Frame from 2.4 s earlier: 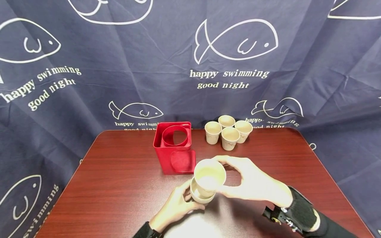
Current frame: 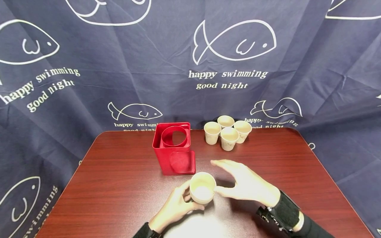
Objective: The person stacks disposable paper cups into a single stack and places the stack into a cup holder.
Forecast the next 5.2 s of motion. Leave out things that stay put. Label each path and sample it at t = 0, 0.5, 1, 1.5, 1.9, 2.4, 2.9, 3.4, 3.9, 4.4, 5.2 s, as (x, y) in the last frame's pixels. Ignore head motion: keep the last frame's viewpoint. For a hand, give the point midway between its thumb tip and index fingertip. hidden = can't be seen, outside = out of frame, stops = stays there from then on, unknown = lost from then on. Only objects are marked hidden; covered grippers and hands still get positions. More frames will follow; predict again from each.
white paper cup: (229, 138) (229, 138) (229, 138) (229, 138) (228, 138) (226, 142) (224, 146) (222, 150) (218, 154) (214, 162) (205, 179)
right hand: (212, 178) (222, 156) (229, 142) (228, 138) (227, 136) (225, 140) (222, 147) (219, 149) (212, 154) (209, 164) (199, 180)

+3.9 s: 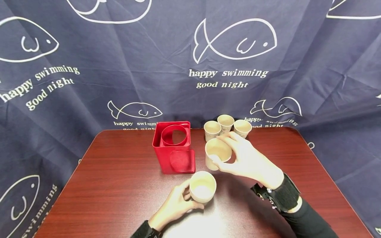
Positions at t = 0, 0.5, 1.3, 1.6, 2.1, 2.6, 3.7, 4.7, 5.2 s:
white paper cup: (218, 153) (214, 161) (206, 178) (205, 179) (205, 182) (204, 183) stops
right hand: (212, 153) (209, 163) (199, 180) (198, 182) (200, 185) (200, 185) (198, 188) (211, 162) (223, 143)

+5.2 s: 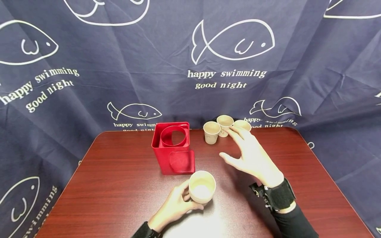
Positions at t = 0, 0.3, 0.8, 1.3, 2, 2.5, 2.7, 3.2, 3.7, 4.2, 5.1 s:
white paper cup: (242, 127) (242, 127) (242, 127) (242, 127) (240, 130) (240, 132) (240, 133) (242, 134) (240, 136) (236, 139) (217, 158)
right hand: (222, 143) (228, 138) (238, 130) (240, 130) (239, 133) (241, 132) (242, 132) (242, 133) (244, 133) (240, 137) (221, 158)

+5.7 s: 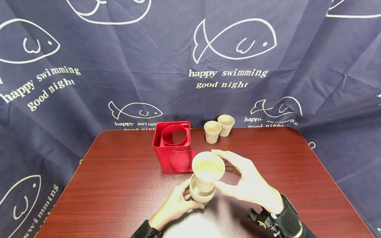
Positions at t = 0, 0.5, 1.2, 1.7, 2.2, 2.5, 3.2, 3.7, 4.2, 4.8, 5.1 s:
white paper cup: (208, 171) (205, 175) (202, 183) stops
right hand: (212, 170) (209, 176) (204, 184) (204, 186) (204, 186) (207, 181) (228, 139) (232, 128) (230, 122) stops

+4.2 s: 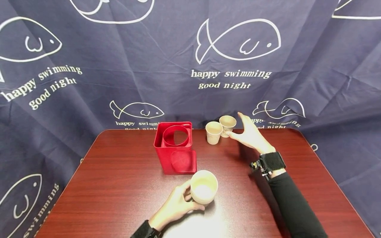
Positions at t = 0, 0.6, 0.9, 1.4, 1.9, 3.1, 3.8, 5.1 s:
white paper cup: (227, 126) (227, 125) (227, 125) (227, 125) (231, 128) (237, 148) (227, 153) (206, 179)
right hand: (232, 123) (230, 122) (230, 122) (227, 124) (232, 125) (238, 149) (226, 156) (206, 182)

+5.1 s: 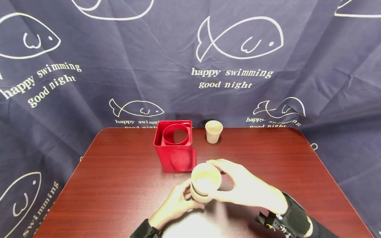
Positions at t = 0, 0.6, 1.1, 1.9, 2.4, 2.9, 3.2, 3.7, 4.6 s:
right hand: (205, 182) (203, 186) (202, 187) (215, 155) (213, 137) (211, 129) stops

